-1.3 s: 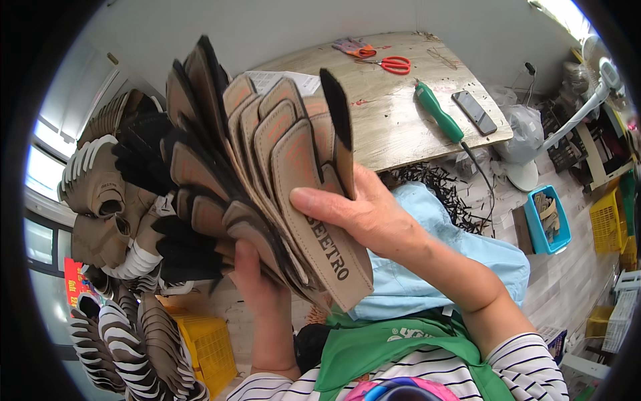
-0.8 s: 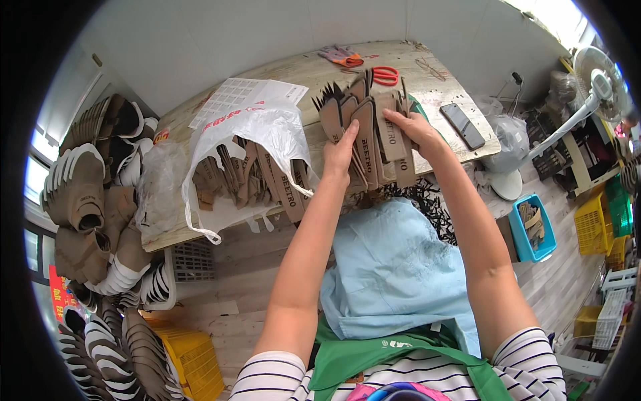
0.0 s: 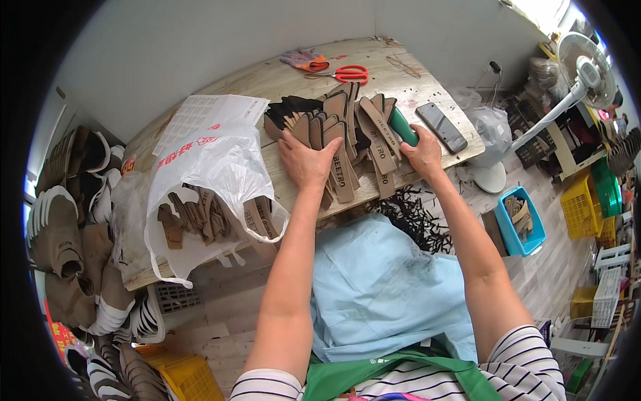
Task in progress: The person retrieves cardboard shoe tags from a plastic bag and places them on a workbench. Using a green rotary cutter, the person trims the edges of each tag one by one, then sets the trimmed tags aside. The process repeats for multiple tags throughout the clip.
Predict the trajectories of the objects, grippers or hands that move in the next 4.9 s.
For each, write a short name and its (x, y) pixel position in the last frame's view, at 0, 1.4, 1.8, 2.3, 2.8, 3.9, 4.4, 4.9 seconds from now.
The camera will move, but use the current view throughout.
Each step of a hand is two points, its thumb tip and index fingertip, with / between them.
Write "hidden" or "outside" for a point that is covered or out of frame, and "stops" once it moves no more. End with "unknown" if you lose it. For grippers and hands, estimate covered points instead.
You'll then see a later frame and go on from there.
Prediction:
stack of brown shoe tags: (335, 140) (369, 128) stops
large bundle of brown shoe tags: (208, 214) (208, 214) (208, 214) (216, 206) (220, 203) (219, 208) (225, 202) (231, 187)
white plastic bag with red print: (210, 170) (196, 179) (195, 173) (192, 169) (182, 180) (147, 213) stops
green corded cutter: (403, 126) (453, 111) (455, 120) stops
left hand: (339, 141)/(281, 133) (240, 222)/(234, 212) (178, 196)/(171, 188) (192, 180)/(174, 173) (186, 180)/(183, 191) (161, 185)/(171, 177) (175, 178)/(183, 171) (191, 169)/(199, 164)
right hand: (403, 145)/(413, 125) (471, 120)/(476, 100) (252, 275)/(237, 260) (255, 218)/(267, 189) (253, 214)/(265, 184) (245, 182)/(268, 169) (233, 178)/(250, 165) (231, 169)/(250, 161)

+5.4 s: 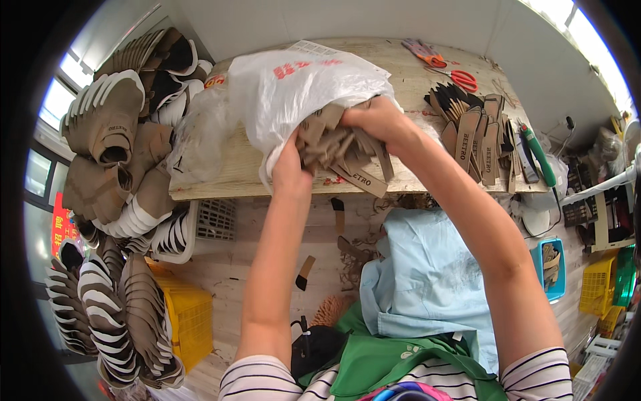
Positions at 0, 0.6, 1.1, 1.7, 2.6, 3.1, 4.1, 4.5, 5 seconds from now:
large bundle of brown shoe tags: (339, 140) (369, 225) (484, 152) (454, 131) (451, 125) (440, 119) stops
white plastic bag with red print: (295, 90) (295, 90) (295, 90) (295, 90) (295, 90) (318, 155) (295, 153) stops
left hand: (292, 116)/(294, 113) (334, 242)/(330, 225) (485, 199)/(441, 154) (429, 138)/(410, 149) (401, 143)/(387, 109) (316, 130)/(316, 116) (254, 146)/(236, 133) (268, 147)/(243, 139) (256, 145)/(247, 139)
right hand: (336, 116)/(341, 115) (395, 250)/(398, 233) (517, 211)/(526, 188) (491, 134)/(508, 133) (486, 102)/(505, 101) (379, 145)/(373, 144) (299, 130)/(307, 109) (283, 134)/(290, 113) (271, 148)/(271, 136)

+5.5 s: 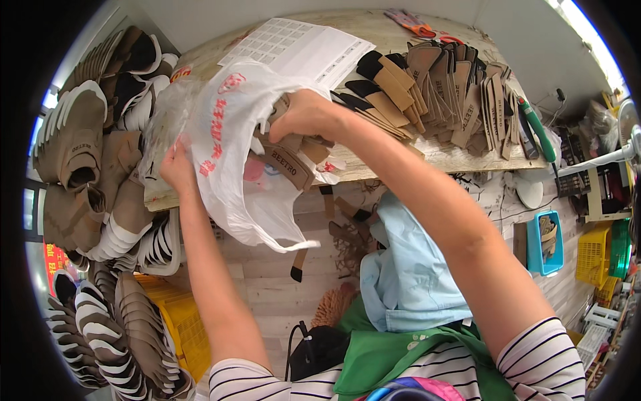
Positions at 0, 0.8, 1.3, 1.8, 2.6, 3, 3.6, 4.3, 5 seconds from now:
small bundle of brown shoe tags: (295, 140) (478, 43) (473, 70) (469, 76) stops
white plastic bag with red print: (245, 150) (253, 139) (266, 135) (262, 143) (264, 144) (193, 174) (454, 214) (541, 230) (336, 146)
brown shoe tag with black tip: (288, 165) (288, 165) (288, 165) (254, 134) (397, 87) hidden hidden hidden hidden
few brown shoe tags: hidden hidden hidden hidden (291, 166) (370, 76) (375, 83) (382, 91) (382, 91)
left hand: (178, 142)/(178, 143) (209, 123)/(187, 115) (239, 119)/(239, 105) (246, 109)/(237, 105) (210, 120)/(212, 107) (118, 137)/(117, 135) (293, 169)/(348, 110) (486, 221)/(487, 209) (222, 186)/(198, 138)
right hand: (274, 142)/(280, 125) (491, 76)/(481, 58) (456, 70)/(489, 62) (270, 146)/(271, 140) (247, 179)/(249, 164) (386, 106)/(408, 72) (510, 127)/(497, 103) (579, 230)/(574, 220) (451, 114)/(436, 111)

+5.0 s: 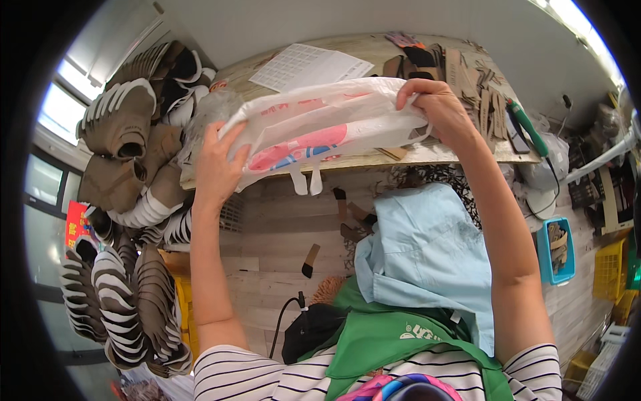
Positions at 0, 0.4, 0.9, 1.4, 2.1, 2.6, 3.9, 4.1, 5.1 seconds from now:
white plastic bag with red print: (320, 125) (250, 125) (269, 134) stops
tan shoe tag with black tip: (311, 261) (311, 261) (311, 261) (313, 269) (316, 279) hidden hidden hidden hidden
left hand: (247, 154)/(236, 120) (217, 166)/(199, 120) (269, 150)/(261, 128) (312, 245)/(311, 243) (331, 269)/(321, 270) (341, 218)/(340, 214) (333, 267)/(330, 266) (333, 267)/(330, 266) (348, 238)/(346, 239)
right hand: (411, 104)/(396, 102) (311, 117)/(286, 84) (297, 150)/(293, 140) (411, 194)/(406, 188) (422, 214)/(415, 208) (420, 213)/(414, 208) (420, 218)/(413, 210) (419, 218)/(411, 210) (411, 219)/(404, 209)

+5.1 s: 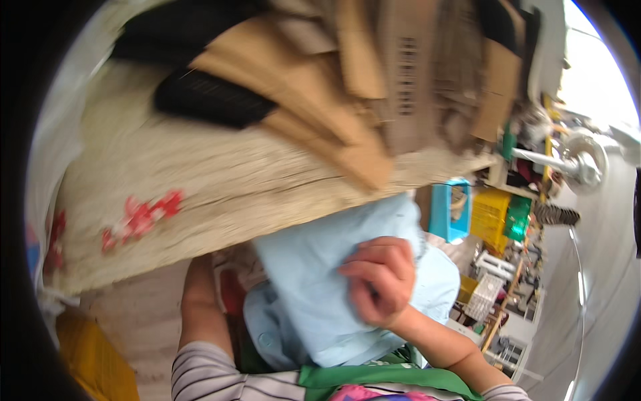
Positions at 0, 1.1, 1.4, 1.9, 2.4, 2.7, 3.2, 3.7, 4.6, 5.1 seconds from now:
tan shoe tag with black tip: hidden outside (506, 373) (468, 311) (457, 316) (447, 312) (431, 301) (528, 255) (272, 1) outside
tan shoe tag with black tip: hidden (244, 344) (403, 335) (441, 298) (451, 282) (444, 285) (448, 308) hidden hidden hidden
left hand: (203, 200)/(200, 199) (263, 383)/(249, 344) (446, 358)/(466, 338) (459, 315)/(455, 300) (455, 311)/(455, 298) (446, 310)/(447, 297) (443, 300)/(440, 294) (484, 138)/(453, 85) outside outside
right hand: (354, 277)/(346, 266) (374, 342)/(390, 303) (432, 347)/(442, 313) (456, 322)/(462, 293) (459, 309)/(464, 287) (451, 306)/(446, 297) (457, 323)/(459, 312) (421, 305)/(426, 294) (427, 263)/(430, 260) (422, 253)/(417, 247)

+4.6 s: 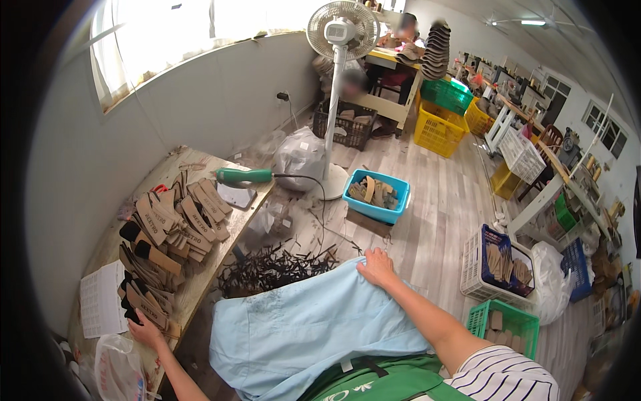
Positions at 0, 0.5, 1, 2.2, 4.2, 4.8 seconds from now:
left hand: (136, 309)/(126, 318) (132, 318)/(127, 322) (134, 320)/(130, 323) (136, 318)/(131, 320) outside (385, 375)/(397, 344)
right hand: (359, 265)/(366, 257) (352, 264)/(356, 261) (354, 262)/(357, 260) (357, 259)/(361, 256) (568, 273)/(584, 212) (568, 278)/(587, 227)

